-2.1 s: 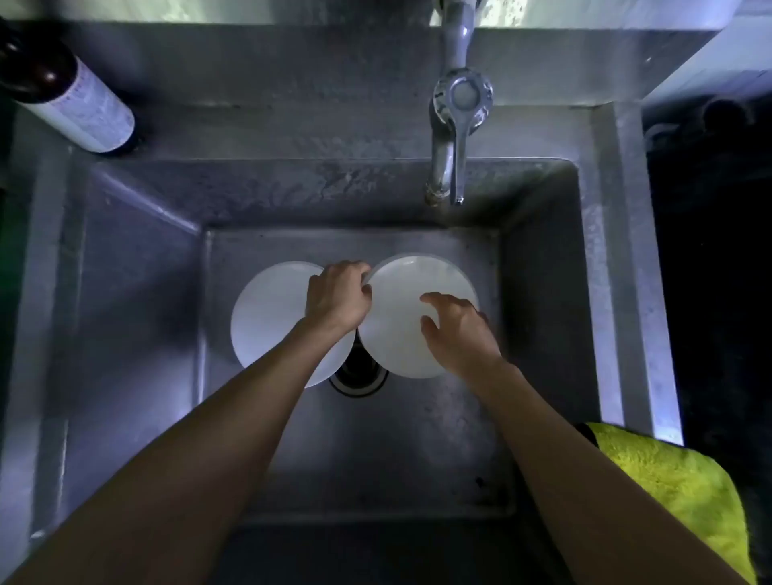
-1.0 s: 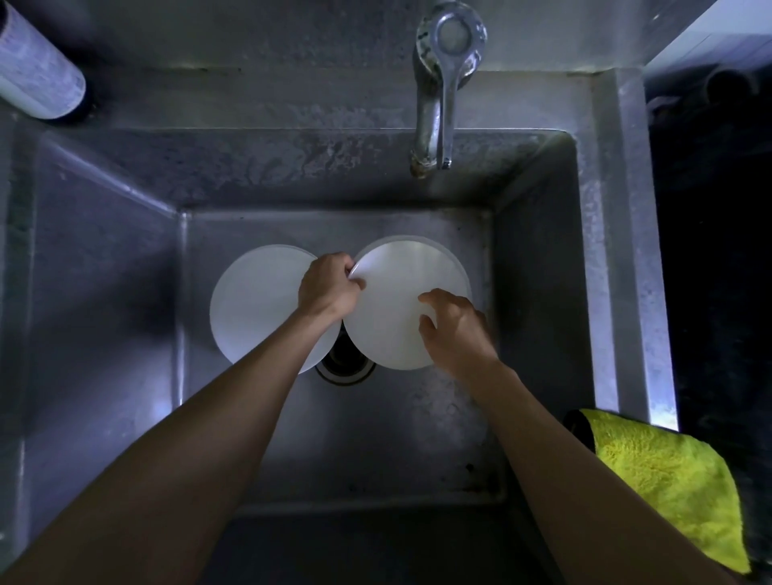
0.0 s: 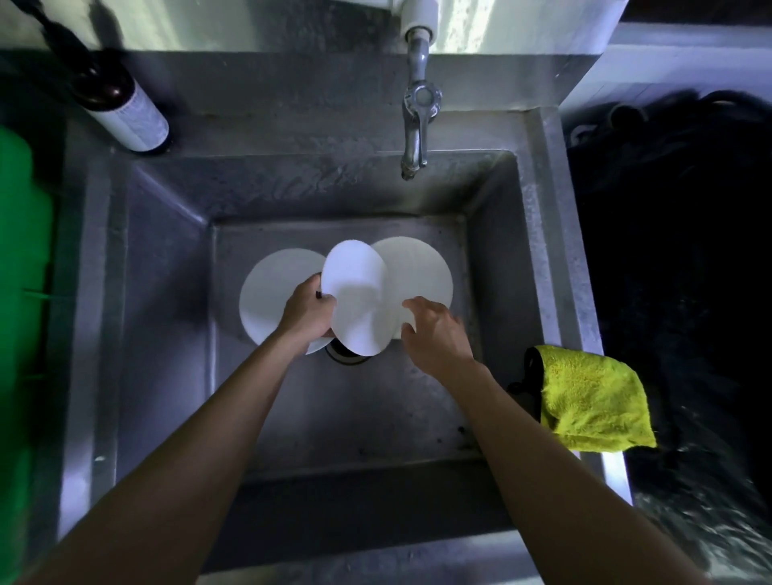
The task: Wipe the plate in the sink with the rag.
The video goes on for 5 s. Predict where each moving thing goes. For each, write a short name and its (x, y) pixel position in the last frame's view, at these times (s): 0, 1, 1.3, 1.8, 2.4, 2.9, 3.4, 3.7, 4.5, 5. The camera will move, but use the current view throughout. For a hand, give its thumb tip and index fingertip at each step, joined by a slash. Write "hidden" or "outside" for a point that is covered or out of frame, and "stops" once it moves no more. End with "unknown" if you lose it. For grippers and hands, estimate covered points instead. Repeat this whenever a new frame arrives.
white round plate: (358, 298) (485, 363) (517, 382) (517, 399) (509, 421) (497, 427) (561, 477) (544, 467) (521, 465) (471, 390)
yellow rag with black trim: (589, 398) (589, 398) (591, 394) (584, 391) (513, 398) (492, 417) (456, 355) (486, 297) (540, 285) (492, 409)
left hand: (323, 300)/(337, 280) (424, 360)/(435, 327) (446, 375)/(454, 339) (447, 394)/(449, 357) (429, 423)/(440, 389) (416, 459)/(416, 395) (455, 496)/(463, 421) (442, 487)/(446, 407) (428, 498)/(420, 411) (389, 443)/(382, 371)
right hand: (410, 322)/(406, 303) (548, 410)/(584, 357) (553, 426)/(574, 370) (605, 426)/(595, 392) (548, 438)/(541, 389) (501, 472)/(477, 411) (458, 411)/(428, 345) (467, 361)/(456, 283) (503, 340)/(494, 261) (464, 471)/(467, 393)

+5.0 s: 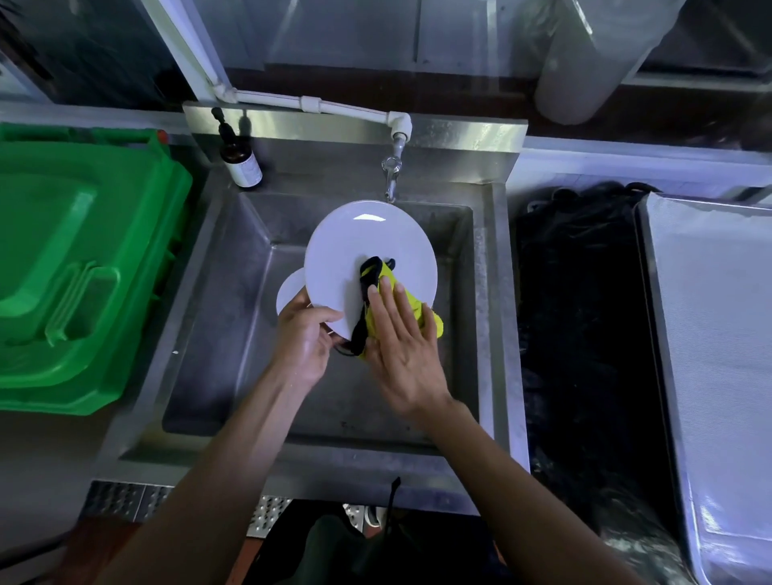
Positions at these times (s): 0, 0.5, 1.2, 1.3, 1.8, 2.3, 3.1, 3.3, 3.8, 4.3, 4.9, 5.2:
white round plate: (370, 271) (391, 289) (397, 303) (393, 295) (389, 282) (389, 274) (384, 304) (386, 307) (388, 316) (383, 299) (378, 287) (377, 294)
yellow rag with black trim: (392, 304) (383, 274) (399, 237) (417, 232) (430, 280) (390, 297) (438, 276) (430, 266) (403, 258) (420, 262) (424, 264) (421, 286)
left hand: (338, 318)/(342, 285) (353, 322)/(364, 292) (357, 332)/(365, 299) (356, 327)/(363, 294) (356, 318)/(360, 287) (345, 318)/(358, 284) (345, 335)/(352, 306) (342, 336)/(354, 309) (347, 325)/(370, 300) (348, 303)/(361, 294) (344, 269)/(375, 298) (350, 294)/(366, 294)
right hand: (374, 338)/(378, 290) (367, 305)/(357, 262) (389, 265)/(374, 219) (401, 258)/(390, 212) (412, 308)/(413, 263) (367, 334)/(363, 282) (427, 280)/(453, 237) (422, 272)/(442, 224) (402, 276)/(404, 223) (433, 282)/(424, 240) (434, 279)/(433, 246) (430, 300)/(427, 264)

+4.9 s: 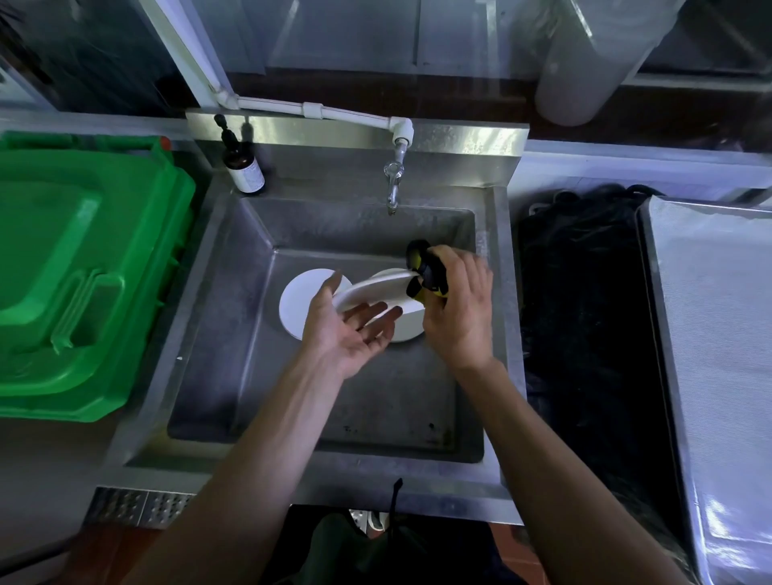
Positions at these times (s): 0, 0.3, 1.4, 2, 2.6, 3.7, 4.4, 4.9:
white round plate: (381, 293) (381, 300) (370, 283) (369, 285) (389, 305) (394, 330) (373, 291) (366, 284)
yellow rag with black trim: (427, 270) (425, 292) (400, 300) (411, 287) (434, 273) (388, 292) (415, 273) (393, 311)
left hand: (347, 276)/(378, 304) (353, 300)/(369, 300) (356, 289)/(361, 278) (357, 302)/(360, 283) (367, 326)/(374, 303) (375, 337)/(382, 320) (358, 304)/(361, 283) (350, 289)/(359, 278)
right hand: (437, 285)/(436, 253) (433, 305)/(430, 270) (387, 309)/(387, 277) (406, 305)/(411, 274) (435, 263)/(442, 236) (377, 307)/(359, 273) (413, 292)/(420, 251) (377, 324)/(380, 283)

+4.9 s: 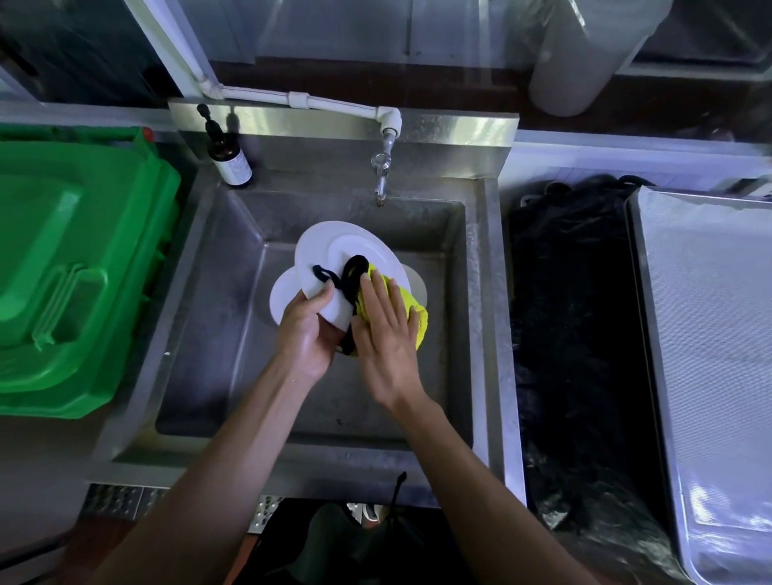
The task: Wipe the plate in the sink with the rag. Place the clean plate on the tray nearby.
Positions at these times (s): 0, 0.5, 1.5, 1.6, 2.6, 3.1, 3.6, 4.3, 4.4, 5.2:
white round plate: (352, 277) (363, 275) (373, 292) (376, 298) (375, 315) (353, 269) (379, 229) (596, 245) (640, 248) (753, 270)
yellow rag with black trim: (379, 304) (390, 295) (423, 262) (422, 255) (384, 263) (412, 269) (435, 283) (706, 320) (757, 330) outside
left hand: (335, 283)/(346, 271) (336, 278)/(351, 270) (343, 302)/(355, 282) (347, 308)/(359, 288) (354, 318)/(360, 300) (332, 281)/(340, 262) (357, 249)/(345, 259) (561, 265)/(614, 260) (603, 267)/(658, 265) (730, 294)/outside
right hand: (363, 317)/(366, 276) (367, 307)/(368, 274) (427, 260)/(435, 235) (425, 252)/(431, 226) (360, 271)/(353, 239) (403, 281)/(417, 252) (435, 294)/(446, 263) (701, 331)/(721, 300) (751, 344)/outside outside

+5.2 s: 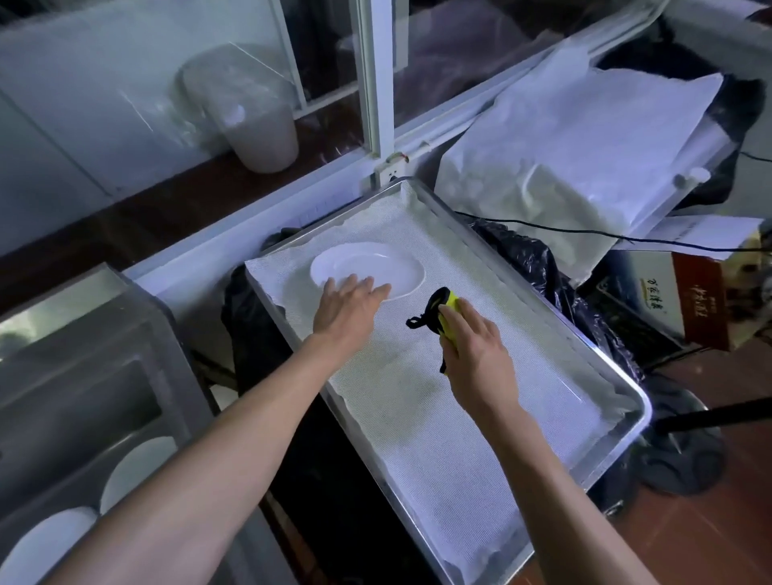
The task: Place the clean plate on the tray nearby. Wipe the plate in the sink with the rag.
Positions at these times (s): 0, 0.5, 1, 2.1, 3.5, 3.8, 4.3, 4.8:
white round plate: (367, 271) (374, 286) stops
white round plate: (139, 472) (139, 472) (139, 472) (139, 472) (135, 498) (116, 506) (60, 545) (40, 570)
yellow rag with black trim: (442, 316) (443, 330) (306, 364) (99, 492) (135, 477) (131, 486) (114, 516) (68, 556)
left hand: (357, 307)/(383, 279) (363, 337)/(374, 327) (258, 403)/(265, 409) (63, 531)/(76, 513) (98, 503)/(90, 500) (76, 518)/(71, 518) (40, 565)/(48, 537) outside/(25, 577)
right hand: (449, 340)/(446, 310) (449, 354)/(443, 327) (317, 389)/(301, 353) (104, 503)/(97, 477) (138, 487)/(131, 463) (134, 497)/(126, 474) (116, 530)/(111, 503) (74, 574)/(67, 536)

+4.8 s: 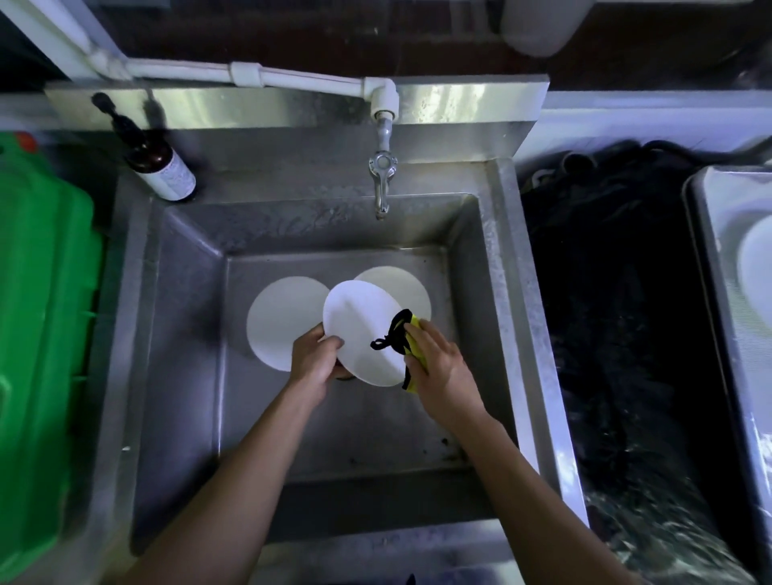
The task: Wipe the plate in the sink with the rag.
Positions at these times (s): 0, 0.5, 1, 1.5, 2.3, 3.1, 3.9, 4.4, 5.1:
white round plate: (368, 333) (401, 313) (434, 296) (427, 312) (380, 354) (331, 309) (339, 317) (365, 327) (364, 343)
yellow rag with black trim: (408, 340) (403, 364) (450, 325) (429, 331) (371, 285) (360, 338) (399, 321) (387, 282) (329, 267)
left hand: (339, 348)/(349, 329) (363, 355)/(371, 312) (398, 342)/(403, 302) (391, 364)/(399, 319) (325, 401)/(335, 341) (295, 368)/(296, 320) (294, 386)/(296, 335) (314, 389)/(323, 342) (304, 399)/(316, 348)
right hand: (412, 358)/(409, 323) (406, 385)/(396, 336) (436, 332)/(441, 285) (411, 347)/(407, 294) (348, 300)/(352, 242) (330, 361)/(341, 307) (374, 337)/(386, 281) (349, 297)/(358, 234) (304, 282)/(297, 217)

